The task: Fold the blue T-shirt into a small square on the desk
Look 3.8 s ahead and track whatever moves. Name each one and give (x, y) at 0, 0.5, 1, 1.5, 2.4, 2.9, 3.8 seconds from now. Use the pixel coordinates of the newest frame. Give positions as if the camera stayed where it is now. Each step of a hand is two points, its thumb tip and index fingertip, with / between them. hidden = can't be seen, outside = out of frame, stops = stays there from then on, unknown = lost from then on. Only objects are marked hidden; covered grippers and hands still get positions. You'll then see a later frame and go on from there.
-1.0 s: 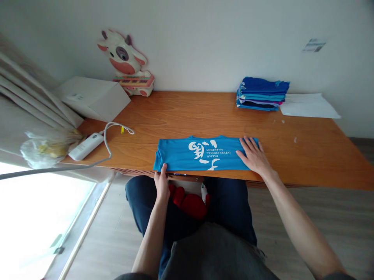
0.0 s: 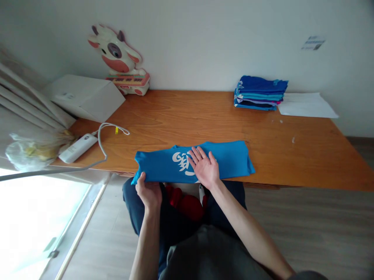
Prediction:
blue T-shirt with white print: (193, 163) (209, 162) (224, 161) (223, 160) stops
left hand: (147, 171)/(151, 168) (245, 212)/(243, 206) (226, 212)/(225, 211) (229, 204)/(228, 204) (212, 194)/(211, 205) (220, 156)/(213, 143) (218, 158)/(212, 143)

